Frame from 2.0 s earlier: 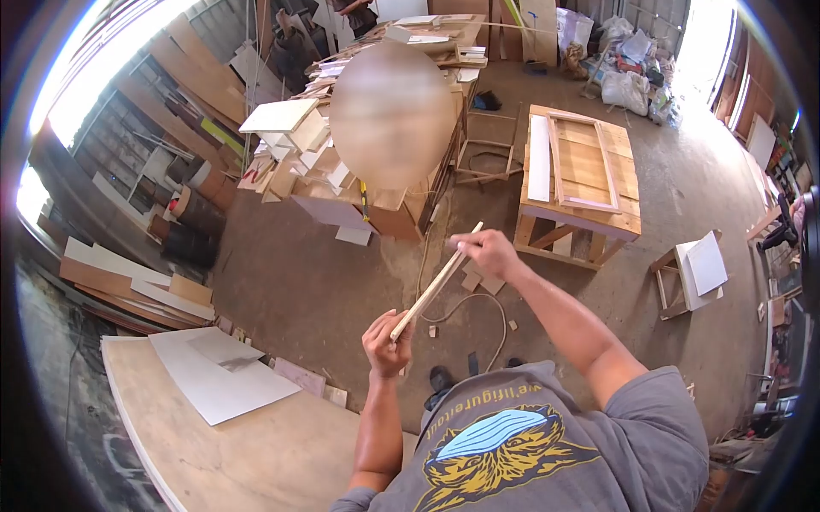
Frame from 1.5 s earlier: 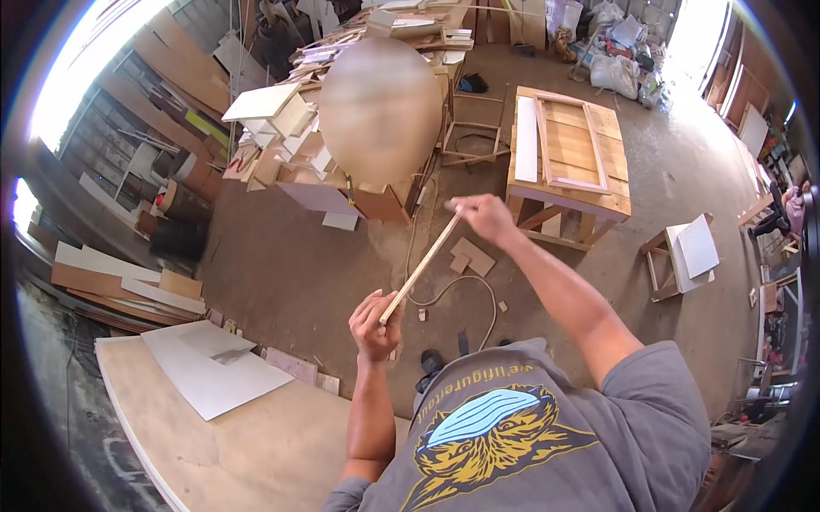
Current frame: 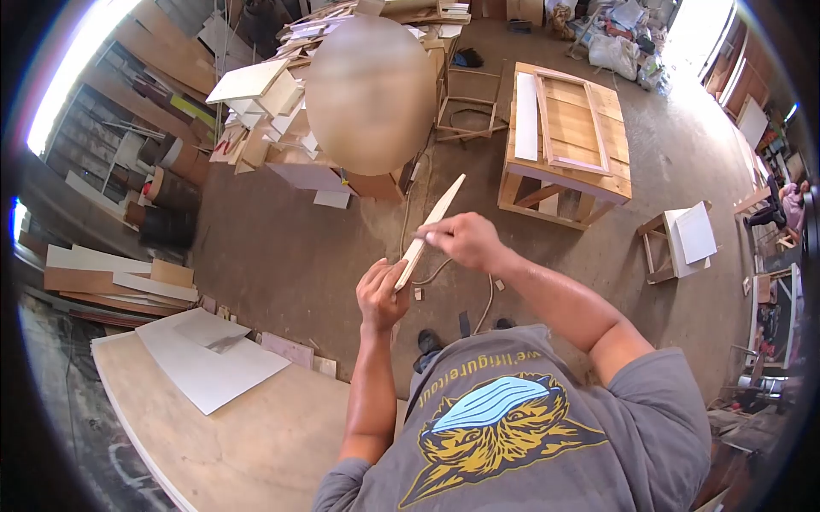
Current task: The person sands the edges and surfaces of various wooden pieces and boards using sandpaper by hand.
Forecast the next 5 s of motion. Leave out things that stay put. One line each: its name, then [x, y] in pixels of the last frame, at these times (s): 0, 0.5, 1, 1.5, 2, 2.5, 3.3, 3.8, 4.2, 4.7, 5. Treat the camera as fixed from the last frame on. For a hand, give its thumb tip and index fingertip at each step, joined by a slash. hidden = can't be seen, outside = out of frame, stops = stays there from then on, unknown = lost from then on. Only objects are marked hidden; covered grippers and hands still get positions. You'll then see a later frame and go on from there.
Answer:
rectangular plywood board: [429, 228] [429, 228] [429, 236] [432, 229] [429, 257] [421, 253] [421, 254] [418, 261] [394, 242] [390, 252] [400, 264]
folded sandpaper: [422, 234] [397, 273] [423, 232] [393, 281] [465, 200] [431, 224] [437, 214] [459, 193] [460, 178] [454, 184] [433, 202]
left hand: [410, 273]/[406, 265] [406, 273]/[403, 264] [411, 275]/[407, 269] [409, 275]/[404, 267] [403, 291]/[398, 286] [400, 290]/[394, 285] [399, 289]/[394, 285] [391, 294]/[386, 290] [347, 292]/[347, 289] [346, 309]/[347, 301] [388, 308]/[386, 289]
right hand: [428, 239]/[421, 232] [412, 273]/[400, 265] [430, 241]/[422, 234] [406, 283]/[392, 276] [466, 204]/[460, 201] [440, 226]/[432, 222] [448, 215]/[440, 211] [464, 194]/[458, 189] [467, 181]/[459, 190] [445, 195]/[450, 195] [437, 216]/[436, 206]

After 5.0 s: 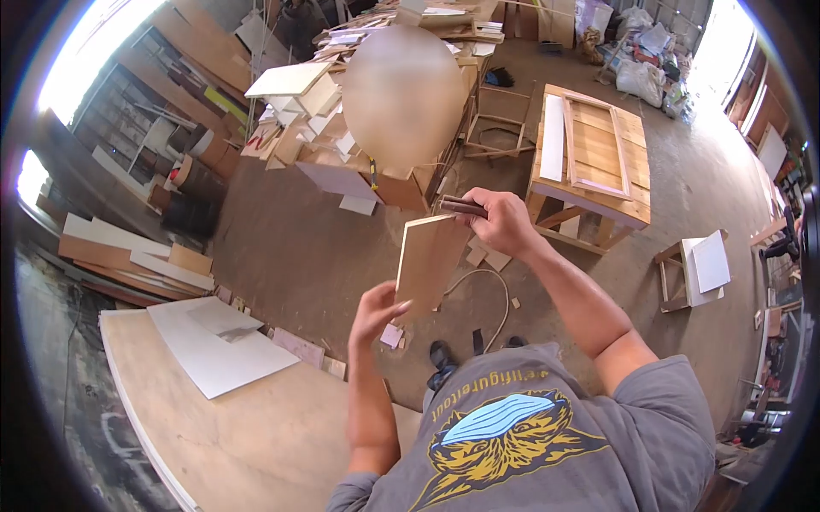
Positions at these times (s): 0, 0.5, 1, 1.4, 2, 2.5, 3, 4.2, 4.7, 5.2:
rectangular plywood board: [427, 262] [444, 251] [427, 269] [422, 276] [413, 289] [421, 288] [447, 278] [336, 289] [285, 317] [266, 333]
folded sandpaper: [463, 206] [436, 236] [426, 253] [424, 256] [420, 267] [415, 284] [455, 256] [332, 256] [263, 293] [240, 299]
left hand: [410, 304]/[409, 287] [447, 255]/[445, 249] [431, 274]/[427, 273] [424, 279]/[423, 275] [415, 293]/[413, 291] [426, 294]/[423, 290] [451, 282]/[448, 279] [338, 288]/[335, 288] [279, 308]/[279, 308] [255, 328]/[254, 327]
right hand: [465, 219]/[465, 210] [449, 248]/[436, 233] [435, 257]/[427, 251] [429, 260]/[422, 256] [426, 269]/[419, 265] [428, 282]/[418, 277] [462, 260]/[453, 254] [340, 264]/[332, 255] [273, 299]/[261, 289] [249, 307]/[238, 299]

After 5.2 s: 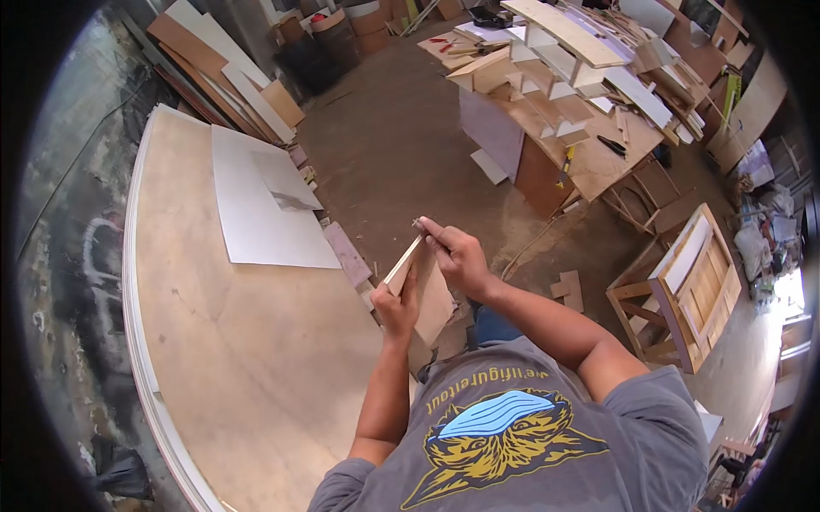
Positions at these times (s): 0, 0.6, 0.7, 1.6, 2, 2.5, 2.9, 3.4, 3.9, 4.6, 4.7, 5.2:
rectangular plywood board: [422, 284] [401, 179] [399, 155] [318, 107] [288, 103] [305, 70] [323, 42] [333, 30] [313, 26] [336, 13] [338, 10] [362, 5]
folded sandpaper: [422, 227] [396, 132] [383, 122] [298, 103] [282, 89] [291, 60] [317, 28] [322, 20] [315, 15] [325, 5] [338, 2] outside
left hand: [412, 271]/[407, 265] [392, 170]/[388, 165] [392, 147]/[388, 143] [312, 106]/[309, 105] [284, 98]/[284, 100] [302, 71]/[301, 74] [321, 43]/[319, 45] [329, 33]/[326, 34] [313, 26]/[313, 25] [331, 15]/[332, 13] [336, 11]/[337, 9] [356, 7]/[356, 5]
right hand: [427, 245]/[419, 225] [405, 144]/[395, 130] [395, 128]/[384, 115] [314, 106]/[301, 94] [288, 91]/[283, 87] [295, 59]/[292, 60] [320, 27]/[318, 30] [323, 20]/[322, 21] [312, 17]/[313, 18] [325, 6]/[326, 6] [337, 2]/[339, 3] outside

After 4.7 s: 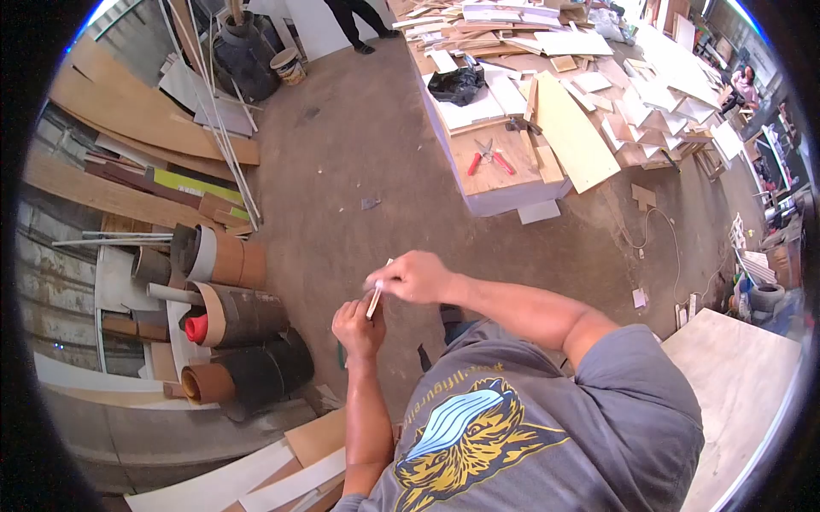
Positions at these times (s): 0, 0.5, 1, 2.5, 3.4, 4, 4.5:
rectangular plywood board: [377, 296] [382, 234] [364, 242] [357, 238] [485, 138] [487, 98] [490, 92]
folded sandpaper: [372, 283] [360, 237] [368, 222] [374, 220] [507, 119] [505, 84] [504, 87]
left hand: [378, 302]/[373, 296] [375, 248]/[370, 247] [360, 248]/[358, 241] [353, 243]/[356, 235] [487, 143]/[491, 136] [489, 101]/[495, 93] [488, 96]/[495, 91]
right hand: [381, 287]/[373, 282] [371, 235]/[366, 230] [365, 227]/[367, 221] [375, 232]/[380, 218] [510, 126]/[512, 116] [505, 90]/[508, 83] [504, 93]/[509, 86]

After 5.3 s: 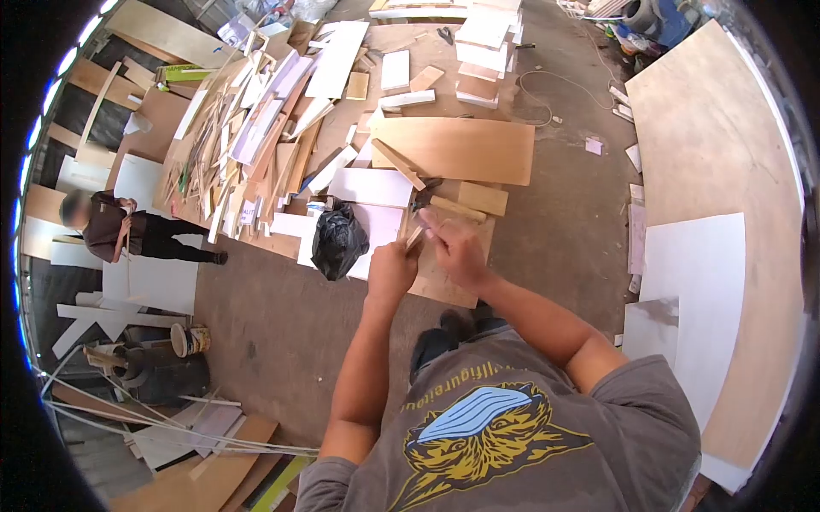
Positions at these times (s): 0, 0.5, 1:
folded sandpaper: [424, 218] [422, 219] [413, 235]

